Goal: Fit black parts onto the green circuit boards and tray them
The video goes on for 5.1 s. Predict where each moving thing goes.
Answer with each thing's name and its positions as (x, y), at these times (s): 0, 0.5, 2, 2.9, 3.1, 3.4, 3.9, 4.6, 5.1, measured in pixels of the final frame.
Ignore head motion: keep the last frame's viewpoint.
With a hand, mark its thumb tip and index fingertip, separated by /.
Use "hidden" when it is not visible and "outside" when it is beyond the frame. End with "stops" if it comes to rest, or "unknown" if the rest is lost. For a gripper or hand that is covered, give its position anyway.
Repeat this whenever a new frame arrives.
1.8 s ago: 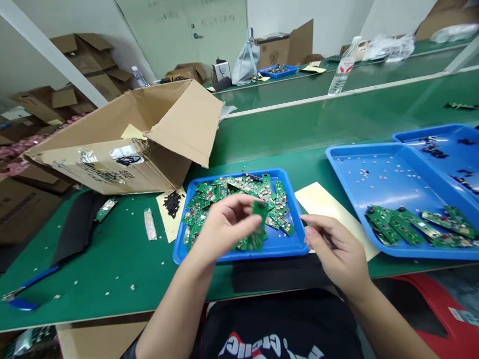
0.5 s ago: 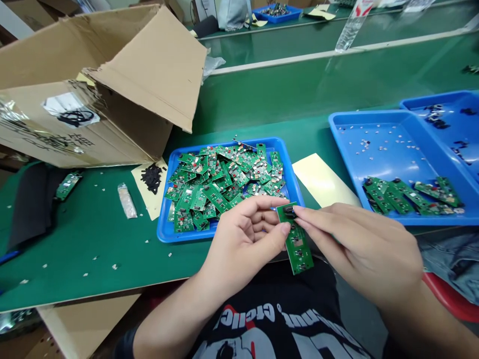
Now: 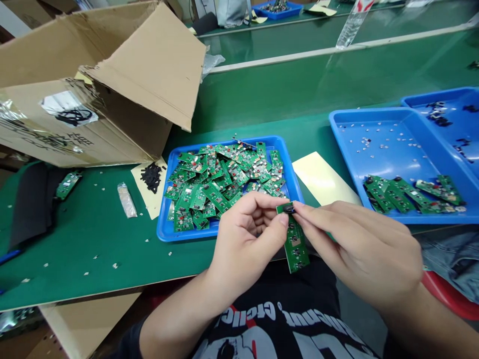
green circuit board: (293, 237) (282, 239) (259, 190) (280, 186) (300, 192) (293, 226) (280, 215) (267, 273) (266, 198)
thin black foam strip: (290, 208) (301, 209) (286, 211) hidden hidden hidden (284, 212) (291, 209) (295, 207)
left hand: (292, 218)/(290, 213) (288, 218)/(293, 216) (275, 220)/(229, 171) (276, 216)/(277, 175) (281, 219)/(300, 183) (320, 265)/(316, 226) (298, 230)/(292, 200) (289, 249)/(292, 185) (266, 230)/(244, 171)
right hand: (302, 217)/(285, 214) (315, 214)/(302, 219) (298, 212)/(281, 211) (300, 223)/(291, 225) (299, 221)/(293, 230) (297, 230)/(291, 235) (298, 216)/(294, 225) (303, 237)/(277, 241) (293, 207)/(296, 205)

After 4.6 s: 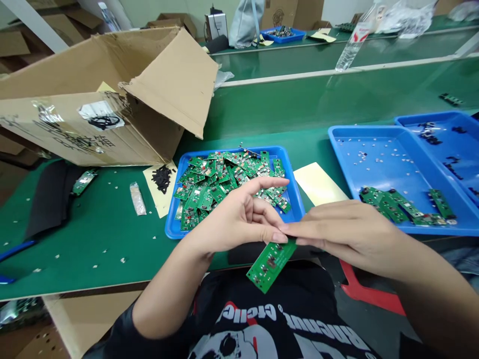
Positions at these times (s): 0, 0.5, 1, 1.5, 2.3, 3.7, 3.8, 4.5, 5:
green circuit board: (271, 262) (271, 199) (264, 198) (263, 193) (266, 199) (301, 190) (292, 177) (277, 175) (288, 184)
thin black foam strip: (292, 209) (296, 207) (288, 216) (287, 214) hidden (298, 211) (300, 206) (314, 209) (307, 207)
left hand: (290, 242)/(294, 188) (272, 223)/(253, 175) (297, 231)/(290, 200) (293, 227)/(291, 212) (287, 234)/(281, 227) (306, 228)/(299, 204) (301, 220)/(294, 204) (292, 209)/(285, 202) (291, 220)/(294, 213)
right hand: (303, 233)/(280, 235) (294, 208)/(297, 206) (298, 221)/(286, 216) (299, 220)/(290, 223) (300, 224)/(293, 227) (307, 213)/(295, 215) (307, 210)/(296, 205) (313, 205)/(311, 219) (307, 204)/(304, 211)

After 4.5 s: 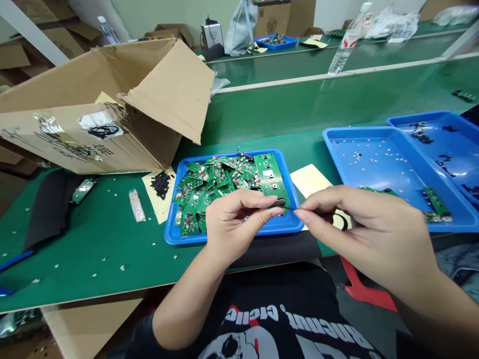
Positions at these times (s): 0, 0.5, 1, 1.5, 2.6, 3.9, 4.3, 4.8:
green circuit board: (271, 179) (281, 187) (293, 184) (300, 180) (382, 205) hidden hidden hidden
green circuit board: hidden hidden hidden hidden hidden (268, 225) (270, 232) (279, 237)
thin black foam strip: (307, 211) (301, 210) (320, 213) (318, 220) (386, 224) (283, 208) (287, 213) (287, 211)
left hand: (287, 212)/(280, 205) (286, 223)/(287, 216) (301, 227)/(287, 212) (291, 220)/(293, 211) (374, 200)/(363, 193) (269, 209)/(260, 201) (273, 213)/(279, 202) (280, 218)/(286, 205)
right hand: (306, 208)/(305, 221) (301, 207)/(298, 214) (299, 209)/(293, 218) (300, 205)/(296, 217) (380, 229)/(384, 225) (289, 215)/(280, 190) (293, 219)/(286, 207) (292, 221)/(289, 220)

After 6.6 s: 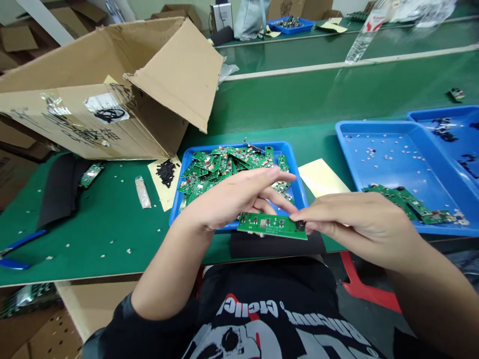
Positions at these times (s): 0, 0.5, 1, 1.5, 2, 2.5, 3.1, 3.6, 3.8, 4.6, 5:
green circuit board: (273, 225) (273, 181) (271, 180) (296, 187) (295, 189) (302, 221) (283, 211) (292, 188) (291, 187) (271, 233) (289, 203)
thin black foam strip: (300, 225) (289, 209) (295, 208) (293, 222) (298, 200) (307, 193) (304, 184) (298, 193) (301, 188) (307, 235) (295, 202)
left hand: (282, 171)/(295, 179) (298, 226)/(291, 201) (296, 227)/(305, 212) (306, 254)/(301, 224) (319, 233)/(314, 177) (309, 213)/(329, 172) (283, 196)/(299, 160) (283, 187)/(296, 157) (280, 184)/(296, 155) (291, 197)/(318, 160) (315, 233)/(296, 189)
right hand: (310, 218)/(292, 224) (297, 210)/(286, 212) (308, 206)/(298, 217) (309, 227)/(302, 235) (311, 201)/(303, 203) (318, 193)/(309, 195) (318, 195)/(304, 192) (303, 200)/(299, 206) (309, 192)/(305, 197) (321, 223)/(297, 232) (307, 201)/(293, 203)

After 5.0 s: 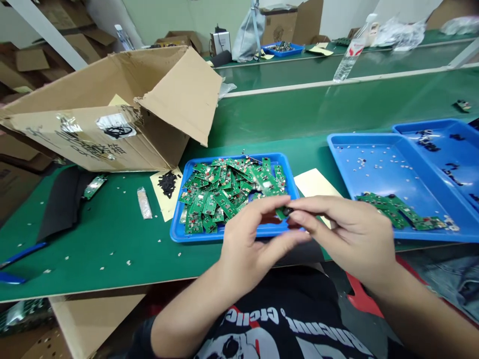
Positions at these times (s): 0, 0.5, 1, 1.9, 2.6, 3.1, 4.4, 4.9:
green circuit board: (283, 212) (260, 190) (281, 196) (298, 193) (292, 203) (285, 214) (365, 206) (365, 206)
thin black foam strip: (289, 211) (289, 211) (289, 222) (298, 216) (286, 213) hidden hidden (223, 213)
left hand: (306, 241)/(288, 200) (296, 227)/(292, 215) (299, 242)/(287, 226) (298, 234)/(298, 216) (293, 231)/(299, 197) (281, 212)/(292, 197) (325, 198)/(329, 197) (225, 212)/(221, 209)
right hand: (299, 210)/(287, 213) (303, 217)/(289, 216) (304, 221)/(297, 232) (304, 228)/(302, 219) (300, 218)/(293, 221) (288, 210)/(287, 218) unknown

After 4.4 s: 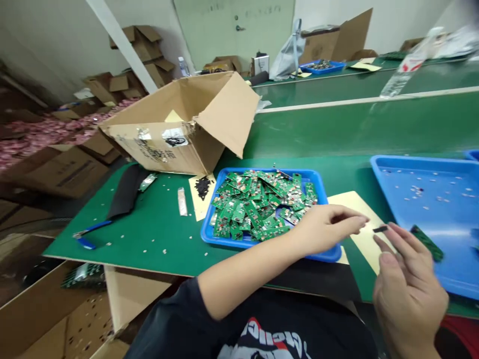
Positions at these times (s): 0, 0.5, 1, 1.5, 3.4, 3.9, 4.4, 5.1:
black foam sheet with yellow backing: (314, 278) (314, 278) (314, 278) (314, 278) (295, 282) (316, 279) (307, 288) (307, 288)
thin black foam strip: hidden hidden hidden hidden (317, 265) (346, 278) (384, 296) (332, 261)
left hand: (369, 223)/(374, 223) (260, 219)/(255, 215) (214, 196)/(212, 196) (204, 192)/(198, 194) (274, 283)/(279, 268) (292, 294)/(300, 279) (284, 235)/(279, 228) (280, 232)/(288, 219)

